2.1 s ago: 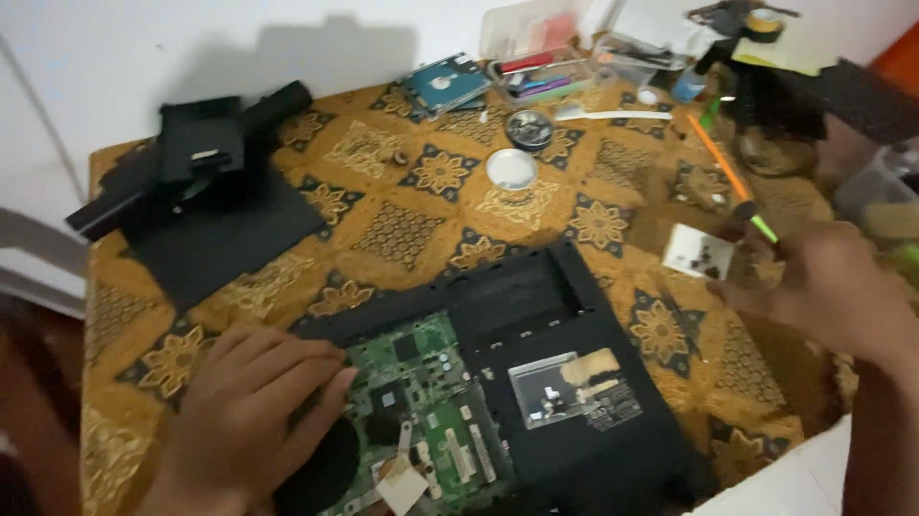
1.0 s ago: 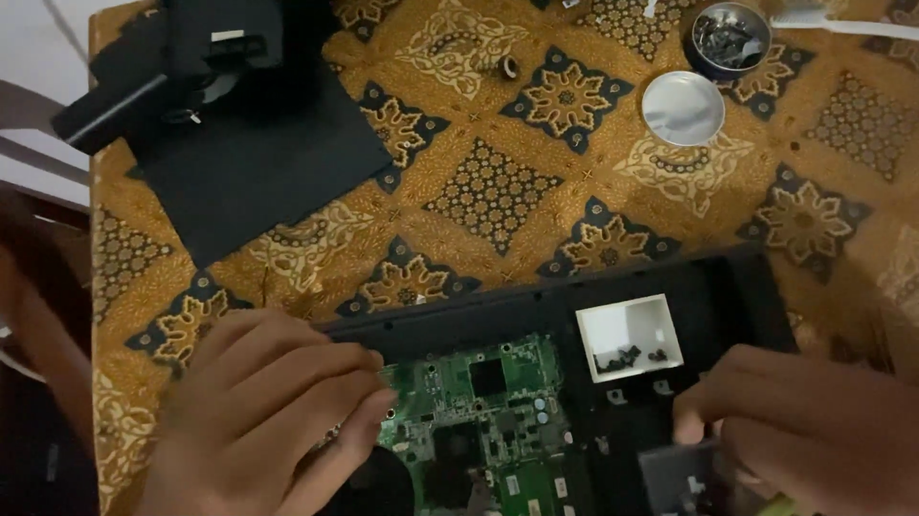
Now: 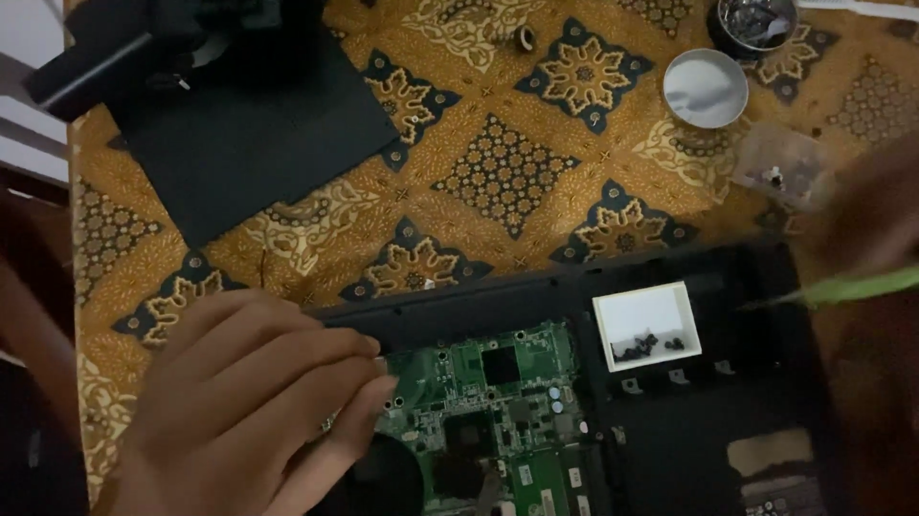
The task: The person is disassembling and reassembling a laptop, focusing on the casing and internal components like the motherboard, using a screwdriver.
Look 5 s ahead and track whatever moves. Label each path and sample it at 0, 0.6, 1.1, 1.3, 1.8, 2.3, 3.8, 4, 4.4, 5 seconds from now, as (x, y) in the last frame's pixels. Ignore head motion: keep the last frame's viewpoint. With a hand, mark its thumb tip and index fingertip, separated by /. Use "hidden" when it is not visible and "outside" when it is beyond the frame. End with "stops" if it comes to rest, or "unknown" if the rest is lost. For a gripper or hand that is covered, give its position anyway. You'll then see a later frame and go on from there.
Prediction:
green precision screwdriver: (866, 184) (745, 303) (814, 313) (778, 440) (742, 473) (739, 501) (672, 412) (667, 397) (663, 395) (662, 391)
left hand: (391, 402)/(390, 370) (388, 399)/(389, 374) (444, 449)/(422, 413) outside/(540, 462) outside/(572, 504) outside/(563, 478) (561, 416)/(589, 405) (568, 411)/(575, 406) (528, 379)/(539, 352) (521, 383)/(543, 336)

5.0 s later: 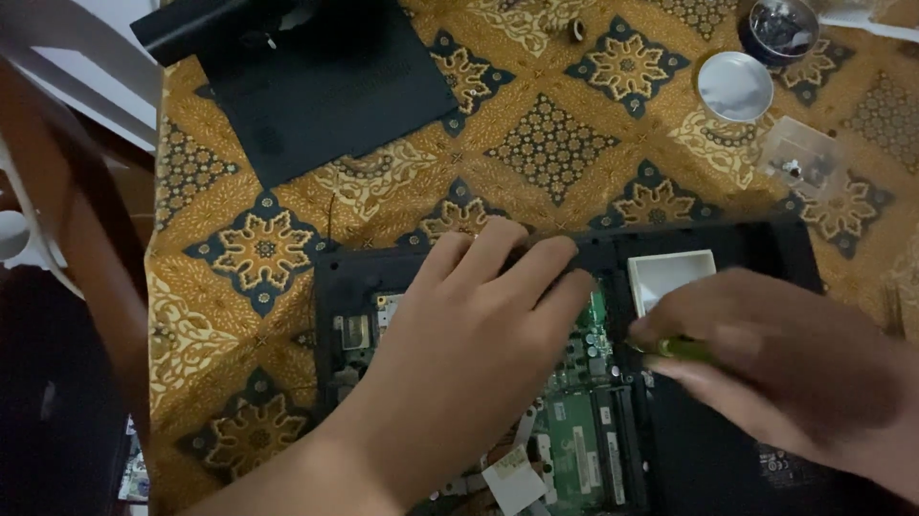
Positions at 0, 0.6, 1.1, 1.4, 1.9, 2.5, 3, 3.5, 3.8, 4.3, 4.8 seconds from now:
green precision screwdriver: (686, 348) (698, 355) (689, 357) (689, 346) (702, 353) (686, 350) (847, 244) (814, 237) (794, 242) (838, 360) (801, 406)
left hand: (565, 324)/(589, 281) (560, 324)/(589, 283) (565, 315)/(589, 284) (564, 313)/(591, 281) (531, 297)/(525, 256) (427, 262)/(442, 287) (452, 236)/(463, 250) (453, 228)/(475, 230) (451, 223)/(478, 227) (516, 269)/(527, 248) (510, 266)/(520, 261)
right hand: (670, 394)/(624, 327) (664, 390)/(632, 335) (657, 386)/(658, 318) (665, 383)/(667, 327) (696, 408)/(701, 278) (653, 386)/(632, 337) (768, 260)/(802, 215) (751, 300)/(809, 153) (738, 297)/(792, 164) (768, 374)/(746, 339) (741, 442)/(778, 346)

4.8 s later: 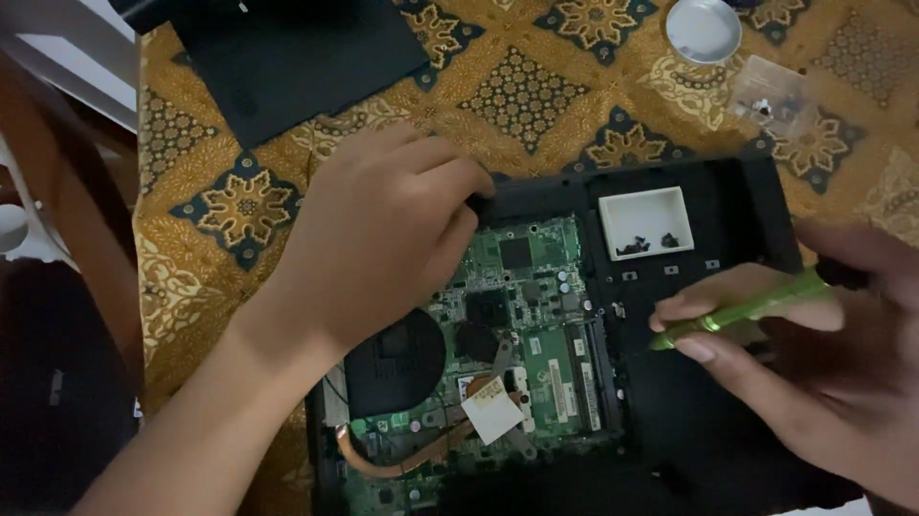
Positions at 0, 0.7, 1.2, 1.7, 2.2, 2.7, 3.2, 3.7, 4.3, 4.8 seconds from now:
green precision screwdriver: (754, 308) (748, 311) (742, 314) (720, 375) (685, 361) (666, 382) (673, 385) (679, 390) (690, 364) (670, 349)
left hand: (477, 199)/(487, 195) (470, 189)/(477, 195) (472, 194)/(480, 195) (468, 190)/(474, 198) (460, 185)/(470, 194) (452, 188)/(454, 194) (450, 180)/(443, 200) (444, 172)/(432, 197) (343, 99)/(324, 169) (322, 103)/(314, 165)
right hand: (701, 352)/(730, 252) (689, 351)/(699, 284) (685, 355)/(688, 290) (701, 394)/(665, 335) (698, 345)/(642, 337) (669, 380)/(605, 353) (688, 399)/(631, 343) (674, 438)/(618, 380) (648, 375)/(636, 354) (650, 360)/(648, 338)

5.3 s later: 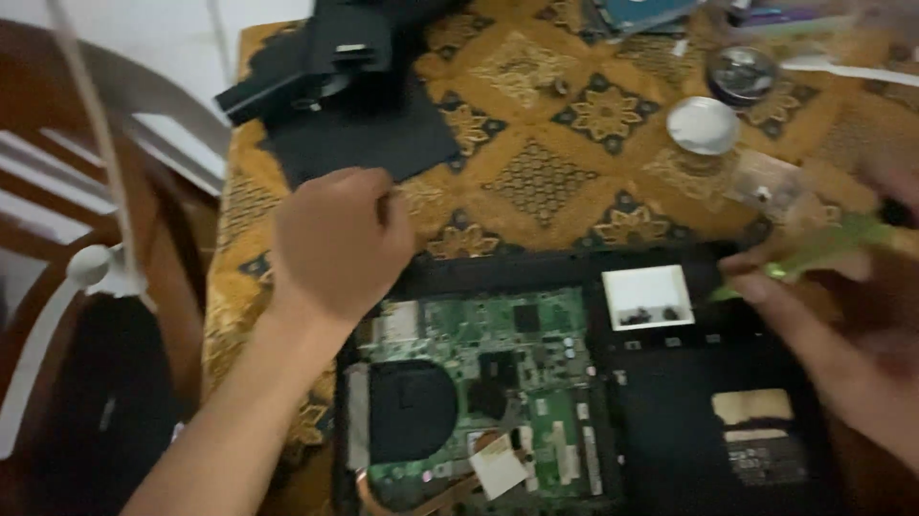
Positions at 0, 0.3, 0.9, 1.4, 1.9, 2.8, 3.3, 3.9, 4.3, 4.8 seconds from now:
green precision screwdriver: (816, 252) (759, 254) (768, 261) outside outside outside outside outside outside outside
left hand: (384, 194)/(361, 242) (382, 198)/(378, 245) (388, 199)/(377, 246) (391, 187)/(368, 244) (389, 186)/(387, 223) (397, 190)/(375, 243) (401, 191)/(399, 221) (393, 187)/(374, 238) (395, 184)/(384, 221) (394, 189)/(372, 235)
right hand: (740, 285)/(833, 164) (725, 304)/(775, 171) (718, 306)/(752, 206) outside/(700, 472) outside/(706, 479) outside unknown

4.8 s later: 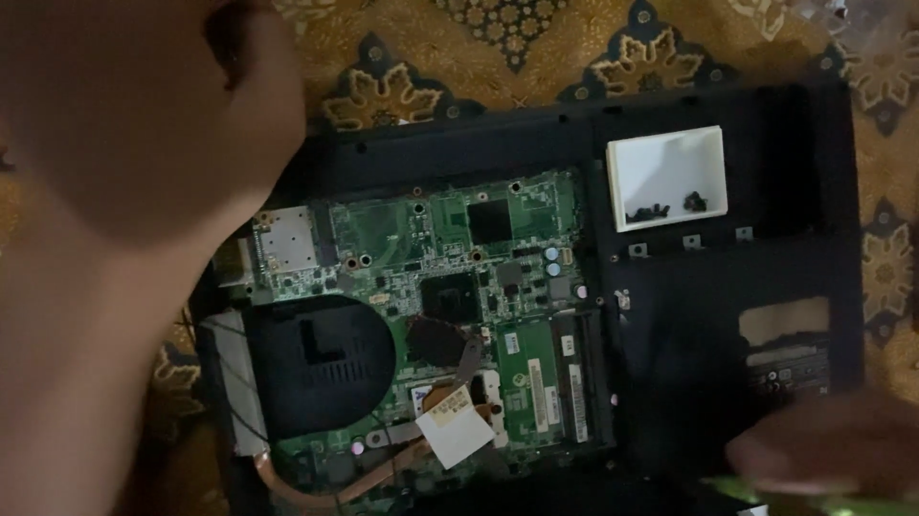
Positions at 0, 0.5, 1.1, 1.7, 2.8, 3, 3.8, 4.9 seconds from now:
green precision screwdriver: (804, 500) (809, 503) (818, 507) (788, 472) outside (752, 489) (736, 464) (718, 450)
left hand: outside/(213, 89) outside/(202, 91) outside/(223, 61) (593, 514)/(620, 464) (472, 175)/(452, 195) (376, 62)/(391, 73) (358, 57)/(347, 96) (294, 12)/(318, 38)
right hand: (732, 441)/(765, 504) outside/(708, 449) (769, 505)/(684, 434) (680, 457)/(686, 420) outside/(674, 433) (765, 487)/(668, 385) (670, 466)/(689, 433) (693, 475)/(654, 404)

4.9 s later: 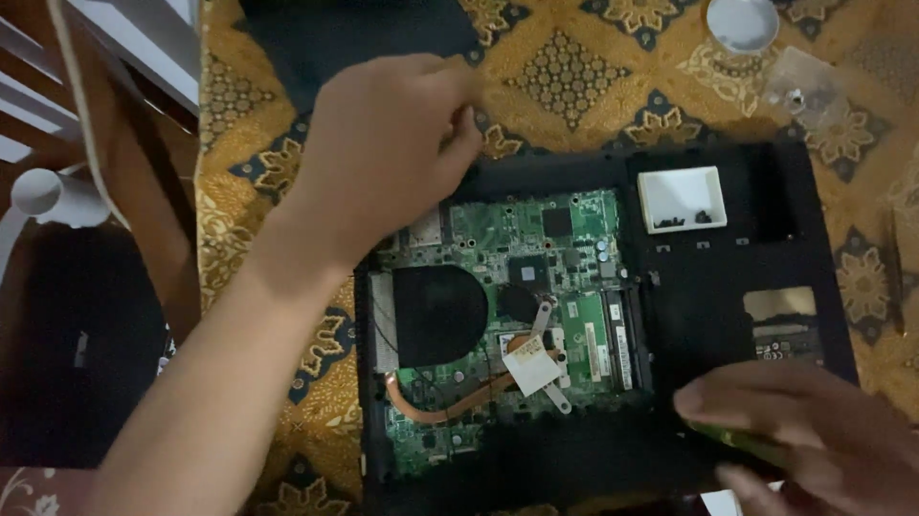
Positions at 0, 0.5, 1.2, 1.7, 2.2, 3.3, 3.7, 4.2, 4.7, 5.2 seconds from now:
green precision screwdriver: (747, 443) (762, 451) (893, 315) (803, 110) (770, 132) (665, 399) (679, 396) (660, 453) (636, 456) (655, 484)
left hand: (465, 105)/(470, 119) (463, 112)/(435, 154) (476, 122)/(446, 155) (476, 112)/(479, 126) (473, 113)/(481, 113) (470, 109)/(445, 140) (470, 110)/(438, 150) (465, 113)/(438, 153) (472, 113)/(441, 154) (476, 111)/(438, 164)
right hand: (727, 471)/(688, 402) (712, 454)/(709, 401) (819, 312)/(809, 275) (745, 162)/(851, 4) (736, 184)/(801, 51) (705, 307)/(613, 349) (730, 310)/(640, 338) (660, 477)/(599, 414) (669, 461)/(617, 407) (631, 509)/(572, 426)

